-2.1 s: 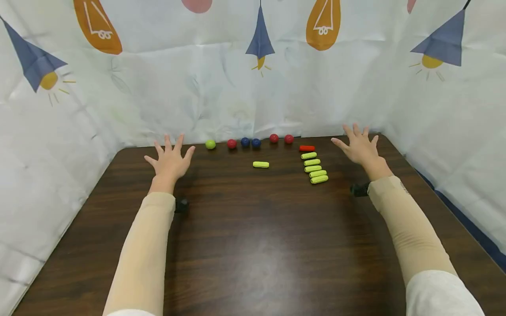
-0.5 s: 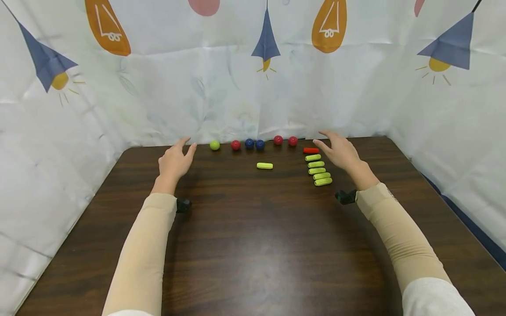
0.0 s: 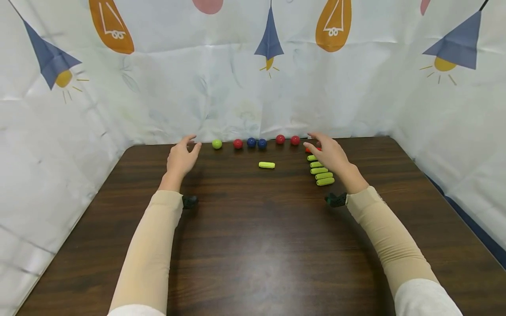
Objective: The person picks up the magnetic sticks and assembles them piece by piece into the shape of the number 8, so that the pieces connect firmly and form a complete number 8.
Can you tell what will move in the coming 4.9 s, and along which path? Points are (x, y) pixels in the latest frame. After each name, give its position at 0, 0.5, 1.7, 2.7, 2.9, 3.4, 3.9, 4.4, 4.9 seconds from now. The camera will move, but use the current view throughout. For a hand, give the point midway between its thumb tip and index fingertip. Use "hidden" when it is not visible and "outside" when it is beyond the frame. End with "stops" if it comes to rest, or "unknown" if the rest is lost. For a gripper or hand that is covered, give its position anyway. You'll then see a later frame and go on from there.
left hand: (188, 137) (189, 141) (199, 139) (206, 141) (207, 140) (209, 140) stops
right hand: (300, 139) (284, 144) (262, 159) (260, 164) stops

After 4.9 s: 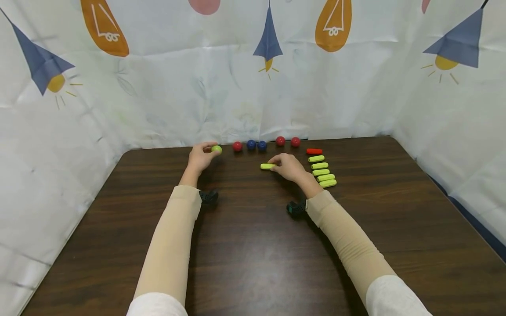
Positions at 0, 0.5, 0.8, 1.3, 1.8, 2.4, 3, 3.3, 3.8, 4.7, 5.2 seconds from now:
lime green magnetic ball: (217, 150) (219, 154) (223, 156) (227, 158) (233, 162) (233, 166) (236, 167) stops
lime green magnetic stick: (269, 166) (267, 164) (266, 164) (263, 165) (259, 166) (254, 167) (249, 167) stops
left hand: (209, 147) (211, 151) (216, 153) (220, 156) (226, 160) (227, 163) (229, 165) stops
right hand: (262, 166) (261, 164) (259, 164) (256, 165) (252, 166) (247, 168) (243, 168) (242, 169) (241, 169) (256, 152) (257, 147)

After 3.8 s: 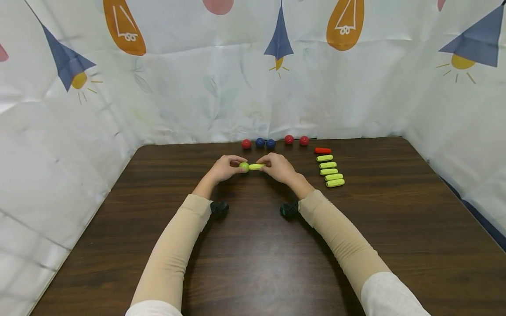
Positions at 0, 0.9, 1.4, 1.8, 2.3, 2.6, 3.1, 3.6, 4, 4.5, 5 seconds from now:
right hand: (250, 166) (265, 150) (266, 145) (266, 143) (265, 143) (264, 143) (263, 143) (264, 142) (264, 142) (265, 144) (267, 152)

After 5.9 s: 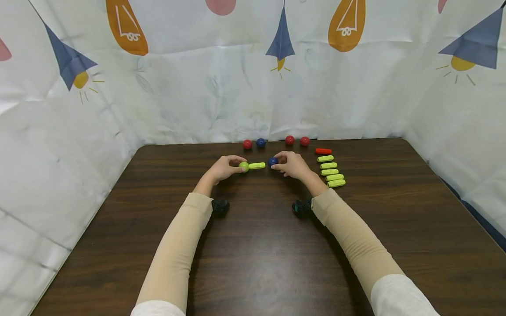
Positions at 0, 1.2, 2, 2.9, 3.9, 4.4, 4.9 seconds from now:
right hand: (265, 163) (264, 163) (281, 154) (313, 144) (318, 150) stops

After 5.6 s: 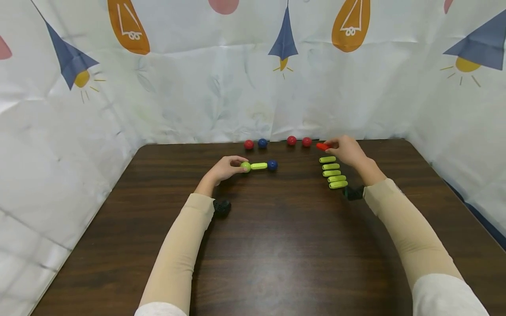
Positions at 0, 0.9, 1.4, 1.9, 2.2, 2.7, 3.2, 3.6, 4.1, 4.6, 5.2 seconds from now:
red magnetic stick: (323, 147) (304, 162) (294, 166) (288, 170) (285, 172) (279, 175) (277, 177) stops
right hand: (320, 149) (299, 164) (289, 168) (283, 165) (278, 168) (273, 172) (270, 175) (268, 175) (268, 174) (275, 163) (288, 143)

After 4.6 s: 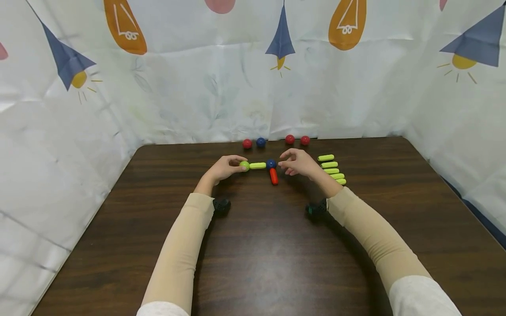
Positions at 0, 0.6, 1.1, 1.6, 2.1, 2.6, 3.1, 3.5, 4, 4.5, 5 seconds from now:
red magnetic ball: (305, 140) (305, 140) (305, 140) (305, 140) (304, 141) (305, 141) (306, 140) (306, 140) (304, 144) (301, 154) (295, 171)
left hand: (238, 165) (238, 165) (239, 165) (239, 165) (239, 166) (239, 166) (241, 163) (254, 165) (262, 170) (267, 175) (266, 175)
right hand: (273, 162) (286, 142) (299, 136) (301, 137) (298, 140) (297, 141) (298, 140) (298, 140) (297, 144) (293, 155) (288, 173)

